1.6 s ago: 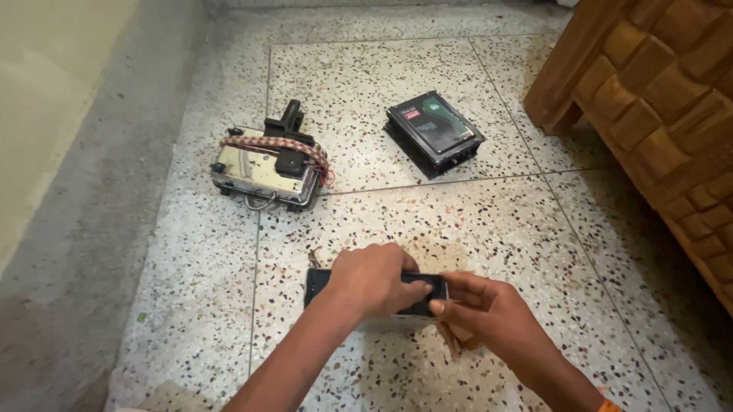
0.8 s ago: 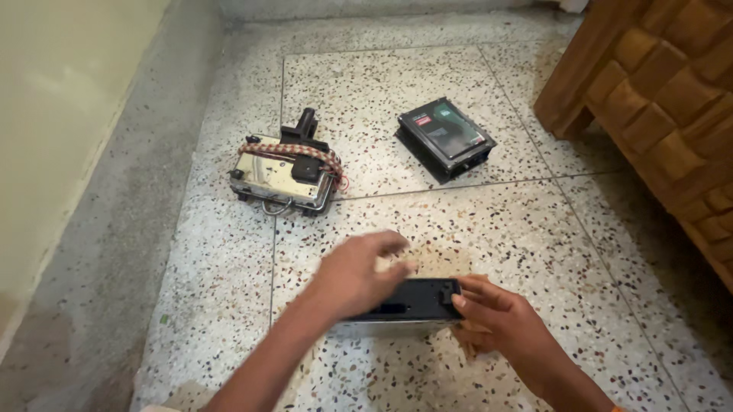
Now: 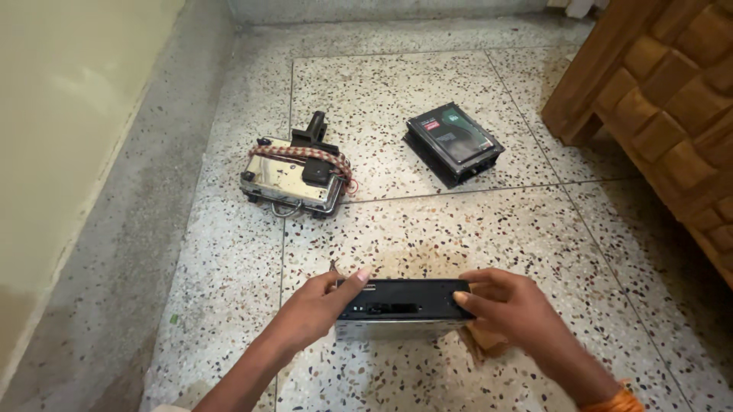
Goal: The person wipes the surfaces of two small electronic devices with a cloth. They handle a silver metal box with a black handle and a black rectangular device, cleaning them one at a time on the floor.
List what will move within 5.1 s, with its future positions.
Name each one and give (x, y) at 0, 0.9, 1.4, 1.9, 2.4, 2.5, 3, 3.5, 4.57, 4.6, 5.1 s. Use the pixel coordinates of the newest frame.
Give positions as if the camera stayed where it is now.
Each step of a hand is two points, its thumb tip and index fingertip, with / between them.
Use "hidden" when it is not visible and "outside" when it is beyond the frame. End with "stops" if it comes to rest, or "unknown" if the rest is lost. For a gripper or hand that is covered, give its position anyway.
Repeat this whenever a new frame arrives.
gray metal car stereo with black faceplate: (401, 308) (399, 337) (404, 280) (406, 252) (519, 237) (533, 225) (547, 221) (545, 211) stops
black rectangular device with green and red label: (454, 143) (454, 143) (454, 143) (454, 143) (454, 143) (454, 143) (454, 143) (454, 143) (452, 128) (452, 128) (381, 126)
left hand: (366, 273)/(356, 297) (359, 311)/(360, 312) (376, 256)/(349, 236) (381, 232)/(355, 218) (503, 213)/(482, 193) (515, 209)/(492, 191) (523, 203)/(510, 195) (530, 234)/(518, 215) (474, 161)/(501, 138) (472, 160)/(500, 139) (406, 146)/(433, 125)
right hand: (461, 291)/(463, 286) (444, 327)/(441, 312) (436, 267)/(454, 245) (435, 234)/(448, 218) (553, 215)/(561, 205) (570, 209)/(580, 198) (580, 201)/(584, 188) (541, 200)/(557, 184) (549, 195)/(562, 177) stops

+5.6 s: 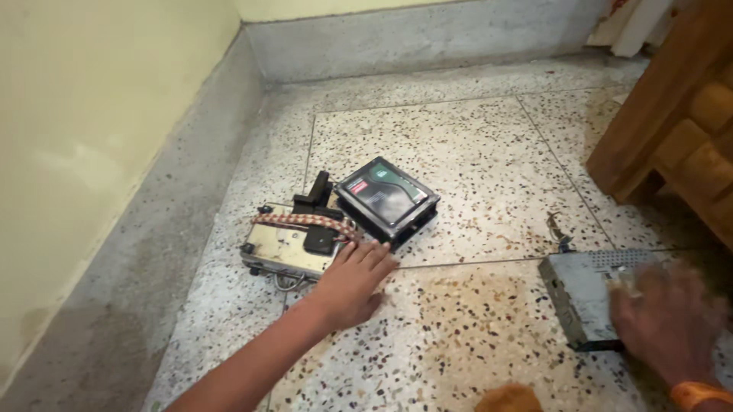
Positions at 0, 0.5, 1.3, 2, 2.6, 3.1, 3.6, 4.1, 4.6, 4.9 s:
silver sandwich toaster with black handle and braided cord: (298, 245) (300, 246) (301, 254) (295, 294) (311, 330) (314, 363) (310, 370) (311, 375) (309, 379) (305, 387)
left hand: (382, 297)/(392, 257) (273, 264)/(252, 202) (286, 276)/(239, 223) (226, 270)/(234, 273) (247, 295)/(255, 303) (270, 316)/(256, 332) (282, 322)/(278, 347) (323, 341)/(309, 352) (315, 367)/(317, 356) (313, 385)/(314, 370)
right hand: (624, 291)/(643, 272) (331, 275)/(357, 236) (291, 235)/(316, 216) (298, 329)/(301, 288) (349, 342)/(348, 310) (338, 339)/(360, 307) (337, 365)/(351, 334) (339, 380)/(354, 344) (338, 390)/(360, 343) (329, 389)/(344, 365)

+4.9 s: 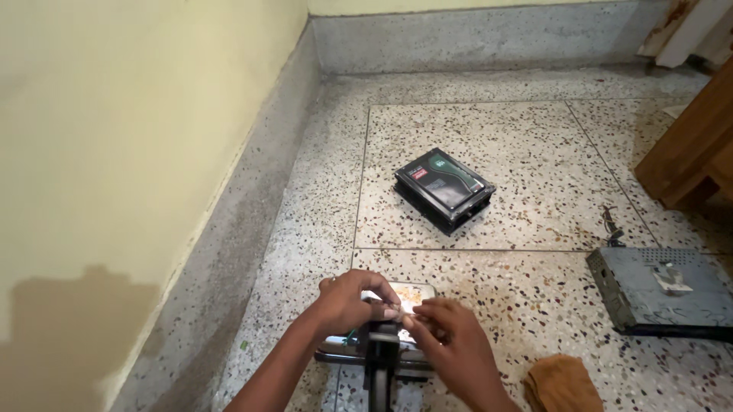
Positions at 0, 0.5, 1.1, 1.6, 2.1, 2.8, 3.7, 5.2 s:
silver sandwich toaster with black handle and braided cord: (378, 326) (376, 327) (375, 333) (384, 337) (410, 338) (404, 335) (402, 312) (405, 392)
left hand: (395, 318)/(393, 308) (391, 315)/(390, 306) (382, 337)/(385, 323) (389, 322)/(393, 310) (424, 332)/(418, 318) (427, 333)/(418, 319) (443, 331)/(429, 322) (428, 310)/(417, 321)
right hand: (408, 323)/(417, 308) (404, 317)/(407, 312) (391, 327)/(400, 326) (400, 322)/(404, 327) (426, 326)/(430, 323) (440, 307)/(440, 316) (459, 312)/(450, 302) outside/(434, 347)

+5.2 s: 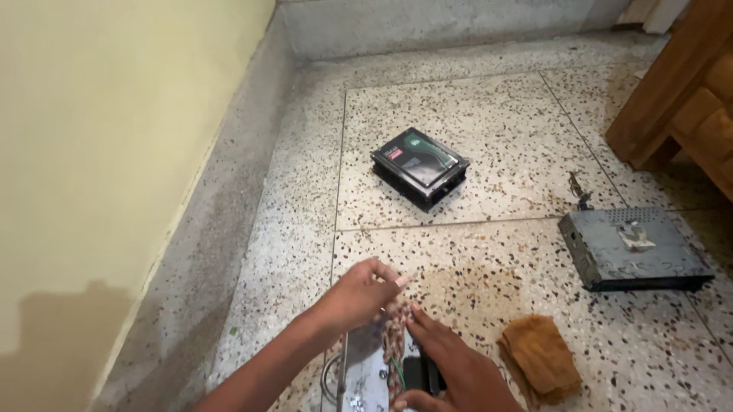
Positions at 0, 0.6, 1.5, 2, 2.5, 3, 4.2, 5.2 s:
silver sandwich toaster with black handle and braided cord: (385, 364) (392, 318) (407, 313) (398, 317) (400, 310) (396, 315) (402, 331) (407, 331)
orange-brown cloth: (539, 358) (539, 358) (538, 374) (508, 353) (481, 327) (485, 323) (494, 355) (501, 350)
left hand: (403, 283)/(393, 295) (417, 326)/(425, 320) (473, 339)/(462, 321) (464, 336)/(464, 323) (412, 329)/(409, 313) (469, 308)/(453, 300) (463, 332)/(460, 331) (467, 336)/(467, 326)
right hand: (402, 401)/(412, 319) (459, 342)/(474, 300) (501, 325)/(503, 310) (484, 343)/(488, 319) (451, 323)/(461, 302) (464, 315)/(455, 311) (481, 347)/(471, 331) (477, 335)/(475, 335)

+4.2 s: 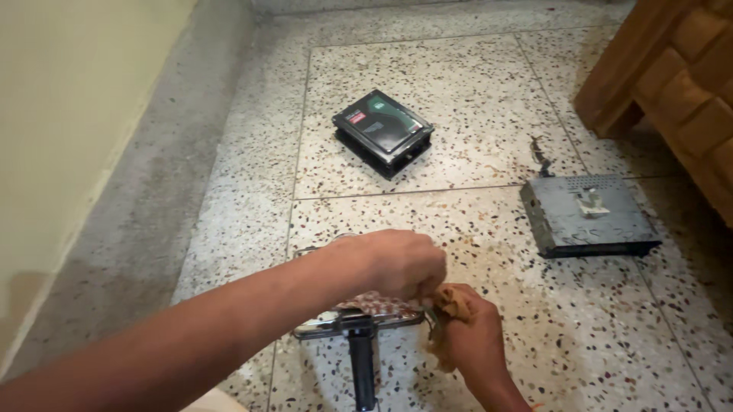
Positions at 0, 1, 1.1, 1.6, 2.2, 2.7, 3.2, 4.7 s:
silver sandwich toaster with black handle and braided cord: (357, 300) (363, 300) (360, 297) (371, 304) (371, 298) (374, 291) (384, 293) (379, 263)
orange-brown cloth: (447, 322) (454, 317) (449, 320) (457, 327) (457, 325) (475, 303) (502, 310) (528, 305)
left hand: (420, 300)/(417, 298) (423, 303)/(424, 293) (426, 304)/(423, 294) (427, 295)/(427, 294) (424, 290)/(430, 287) (432, 289)/(444, 290) (436, 289)/(445, 280) (445, 254)/(442, 245)
right hand: (439, 314)/(431, 299) (437, 302)/(434, 302) (440, 302)/(430, 299) (449, 302)/(444, 299) (460, 294)/(450, 294) (455, 301)/(456, 292) (473, 300)/(478, 285) (494, 254)/(494, 243)

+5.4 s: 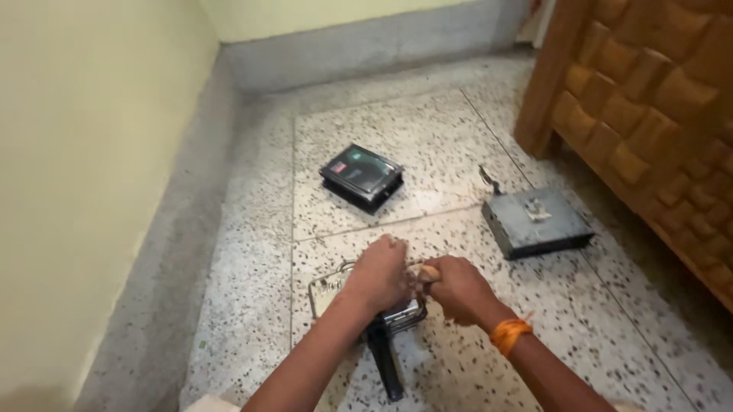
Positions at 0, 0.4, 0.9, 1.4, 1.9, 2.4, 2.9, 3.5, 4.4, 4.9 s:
silver sandwich toaster with black handle and braided cord: (366, 301) (363, 308) (361, 311) (350, 320) (356, 311) (359, 318) (364, 316) (328, 277) (294, 280) (318, 279)
orange-brown cloth: (427, 277) (420, 286) (434, 301) (432, 303) (457, 311) (495, 316) stops
left hand: (408, 278)/(403, 269) (414, 280)/(398, 297) (396, 292)/(390, 279) (415, 282)/(412, 296) (427, 334)/(421, 309) (464, 257)/(459, 280) (377, 324)/(368, 313) (329, 244)/(333, 248) (261, 258)/(262, 259) (287, 255)/(298, 253)
right hand: (434, 288)/(426, 291) (417, 301)/(413, 297) (416, 301)/(415, 298) (420, 298)/(417, 300) (443, 292)/(446, 299) (404, 318)/(424, 276) (423, 358)/(420, 296) (430, 370)/(428, 343) (413, 329)/(409, 289) (332, 336)/(326, 332)

